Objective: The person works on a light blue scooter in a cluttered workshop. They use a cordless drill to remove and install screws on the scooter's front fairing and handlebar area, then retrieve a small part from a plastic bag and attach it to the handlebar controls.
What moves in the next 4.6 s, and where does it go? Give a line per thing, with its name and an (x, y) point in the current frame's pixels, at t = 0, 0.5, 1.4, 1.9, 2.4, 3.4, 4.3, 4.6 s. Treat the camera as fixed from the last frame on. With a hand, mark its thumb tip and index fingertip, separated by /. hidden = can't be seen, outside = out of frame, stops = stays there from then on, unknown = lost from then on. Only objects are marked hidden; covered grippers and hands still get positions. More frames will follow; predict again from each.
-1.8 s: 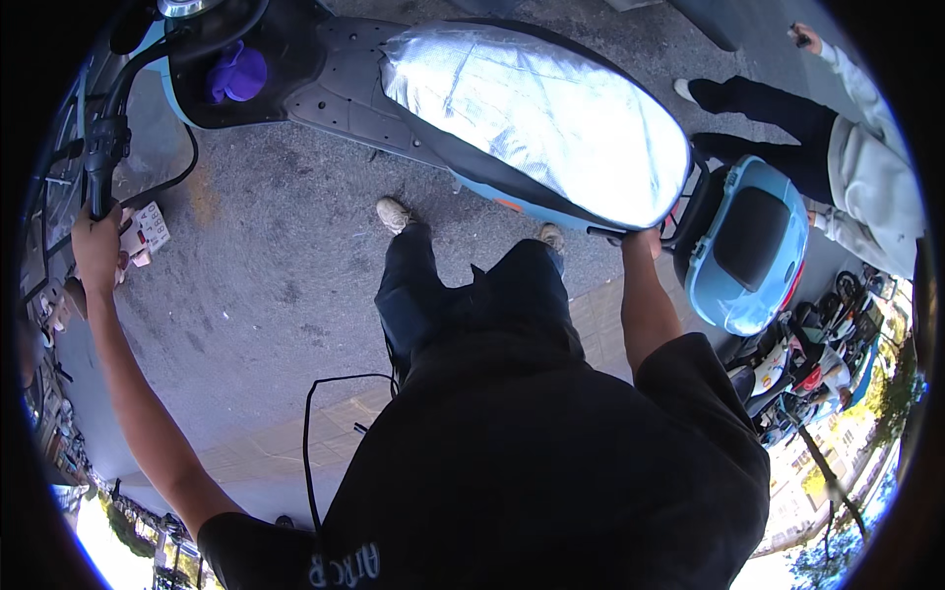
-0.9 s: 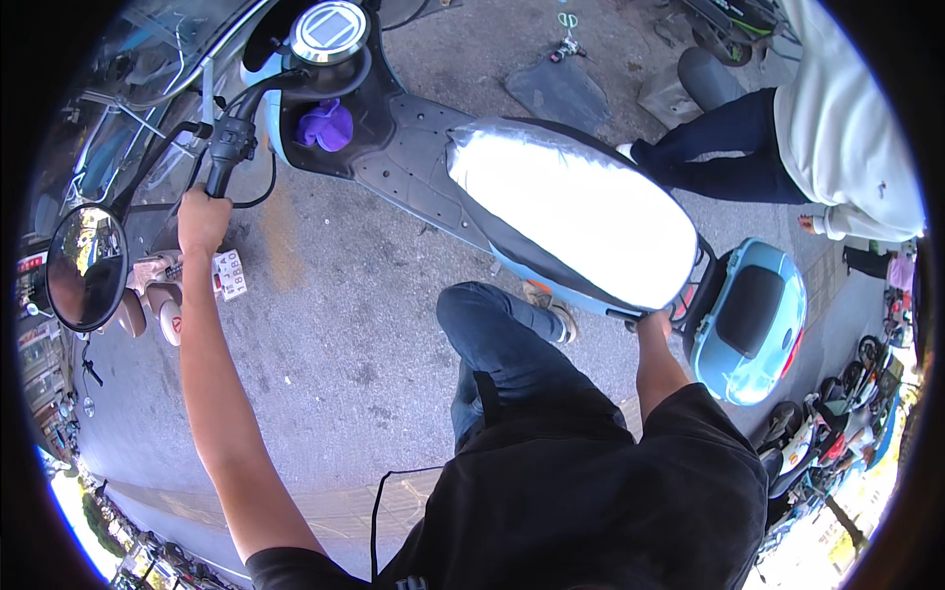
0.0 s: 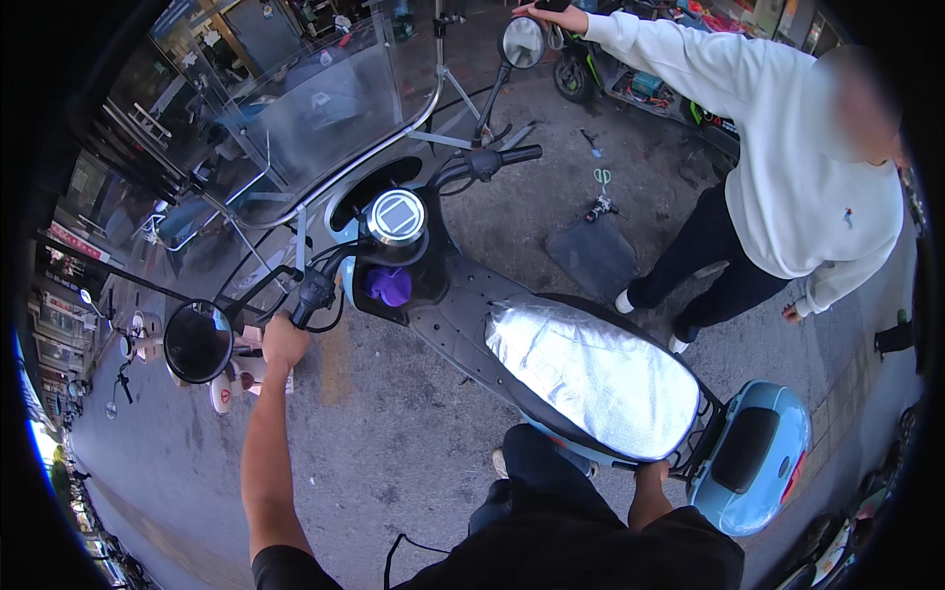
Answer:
light blue scooter: (480, 313) (477, 321) (485, 318) (485, 329) (467, 325) (466, 326) (481, 299) (481, 299)
scooter key with black fob: hidden hidden hidden hidden hidden (551, 151) (601, 161) (602, 157)
left hand: (296, 330)/(293, 324) (293, 331)/(290, 324) (317, 333)/(311, 328) (325, 334)/(318, 333) (301, 322)/(295, 312) (339, 300)/(304, 302) (349, 307)/(319, 308) (351, 306)/(319, 305)
right hand: (666, 458)/(655, 457) (658, 459)/(652, 453) (668, 445)/(664, 443) (672, 453)/(665, 448) (658, 456)/(649, 457) (567, 248)/(587, 244) (613, 165)/(617, 152) (603, 162)/(605, 151)

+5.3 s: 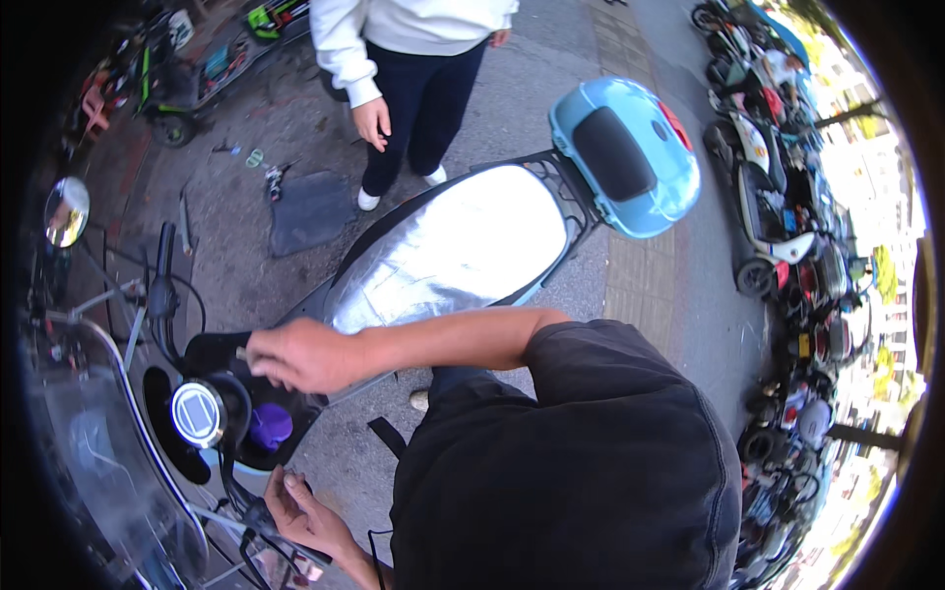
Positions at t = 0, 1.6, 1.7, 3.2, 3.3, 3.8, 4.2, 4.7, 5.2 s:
scooter key with black fob: (244, 354) (240, 382) (240, 387) hidden hidden hidden hidden hidden hidden
left hand: (287, 479)/(278, 472) (319, 553)/(306, 572) (319, 556)/(311, 570) (311, 539)/(306, 552) (310, 537)/(306, 551) (313, 538)/(294, 544) (376, 572)/(366, 568) (422, 586)/outside (312, 556)/(316, 554)
right hand: (260, 371)/(261, 363) (245, 383)/(248, 380) (247, 392)/(249, 390) (243, 377)/(244, 365) (243, 373)/(246, 360) (320, 487)/(308, 464) (289, 548)/(287, 493) (283, 537)/(277, 488) (287, 517)/(276, 474)

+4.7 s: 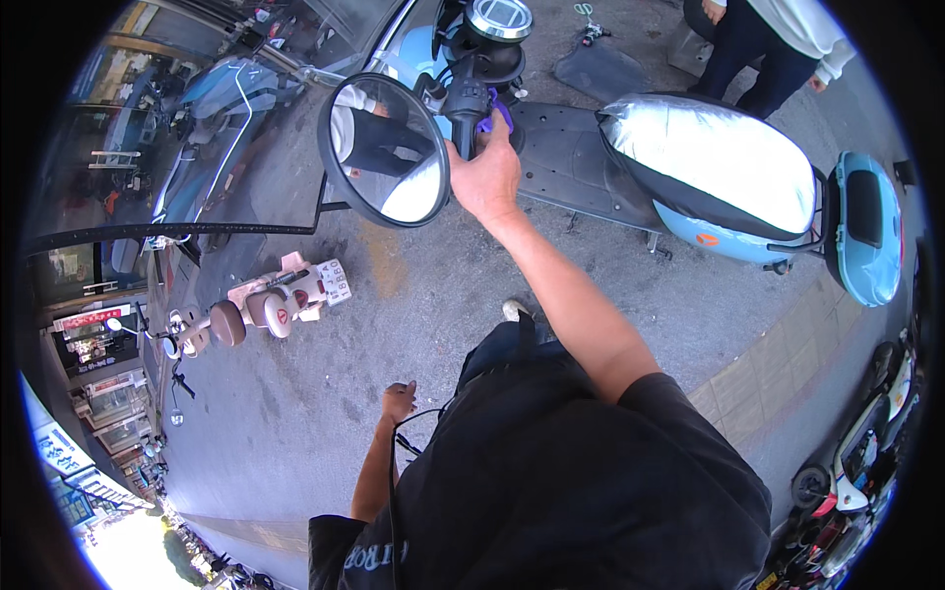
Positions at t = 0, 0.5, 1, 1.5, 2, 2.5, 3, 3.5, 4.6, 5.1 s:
left hand: (414, 382)/(413, 395) (371, 257)/(373, 263) (358, 131)/(373, 121) (344, 69)/(356, 54) (359, 69)/(374, 55) (381, 58)/(396, 45) (440, 69)/(453, 61) (354, 202)/(368, 198) (350, 277)/(366, 279) (406, 536)/(450, 546)
right hand: (447, 145)/(498, 114) (476, 136)/(510, 107) (523, 141)/(550, 132) (527, 155)/(560, 147) (516, 151)/(553, 143) (515, 158)/(556, 147) (505, 155)/(550, 145) (503, 143)/(539, 140) (464, 124)/(520, 103) (468, 119)/(487, 101)

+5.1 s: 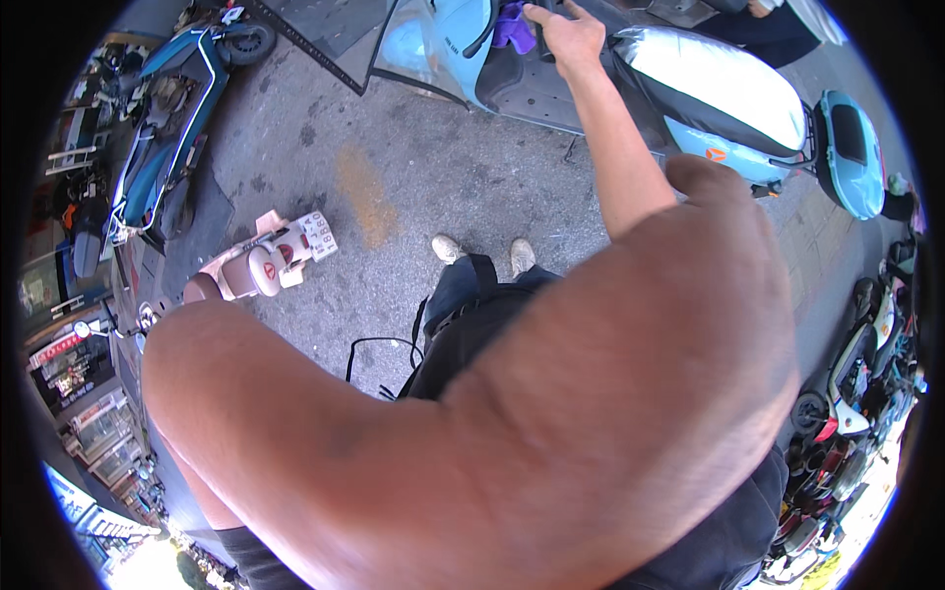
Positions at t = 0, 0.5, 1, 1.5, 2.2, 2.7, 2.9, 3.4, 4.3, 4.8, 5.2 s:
left hand: (680, 392)/(790, 324) (606, 432)/(668, 367) (362, 214)/(354, 208) (304, 208)/(305, 212) (261, 68)/(259, 76) outside outside outside outside outside outside
right hand: (533, 9)/outside (534, 8)/outside (556, 18)/(584, 12) (625, 43)/(630, 48) (391, 52)/(405, 58) outside outside outside outside outside outside

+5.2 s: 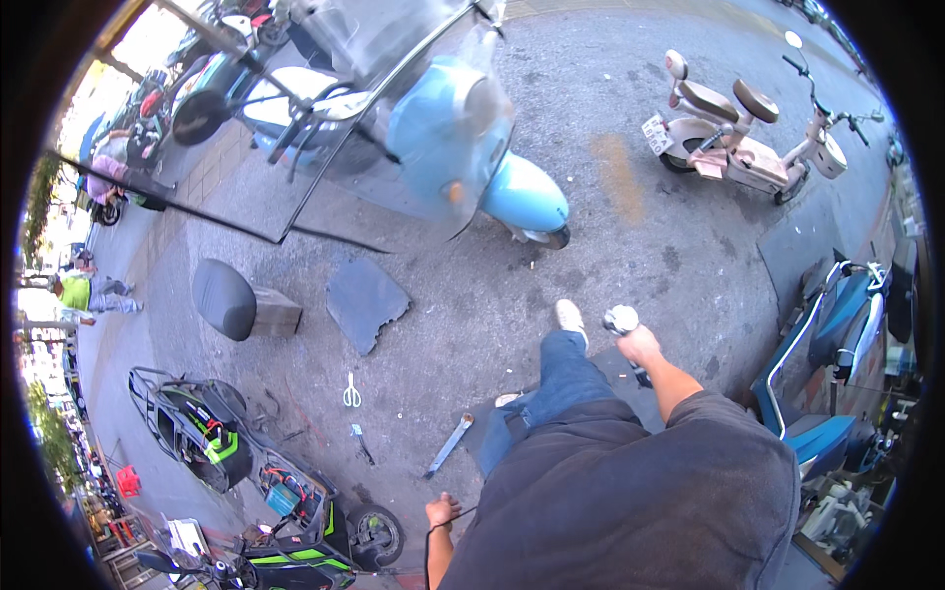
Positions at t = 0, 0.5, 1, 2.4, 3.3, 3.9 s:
white and black cordless drill: (623, 324) (713, 361) (688, 179) (552, 44) (501, 44) (492, 38)
left hand: (444, 490)/(452, 496) (503, 330)/(504, 343) (556, 137)/(548, 141) (464, 19)/(440, 25) (524, 24)/(512, 24) (525, 28)/(519, 29)
right hand: (619, 340)/(626, 337) (709, 376)/(709, 375) (696, 195)/(698, 199) (564, 60)/(560, 59) (499, 70)/(484, 68) (484, 66)/(465, 67)

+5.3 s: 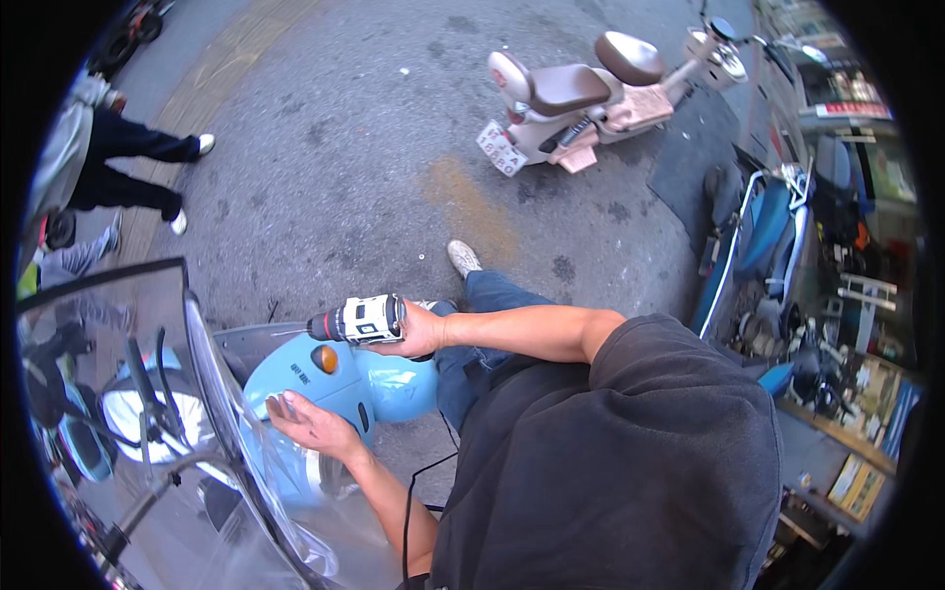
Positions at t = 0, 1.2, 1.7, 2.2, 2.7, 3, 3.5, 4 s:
white and black cordless drill: (369, 319) (706, 227) (739, 282) (725, 411) (704, 502) (697, 529) (691, 515) (697, 549)
left hand: (290, 392)/(278, 393) (716, 216)/(713, 228) (745, 291)/(739, 288) (726, 418)/(724, 414) (701, 509)/(703, 503) (693, 530)/(699, 527) (685, 519)/(688, 514) (692, 552)/(697, 546)
right hand: (373, 352)/(356, 333) (703, 238)/(707, 233) (732, 297)/(738, 298) (714, 430)/(717, 437) (582, 526)/(576, 525) (575, 497)/(573, 492) outside outside

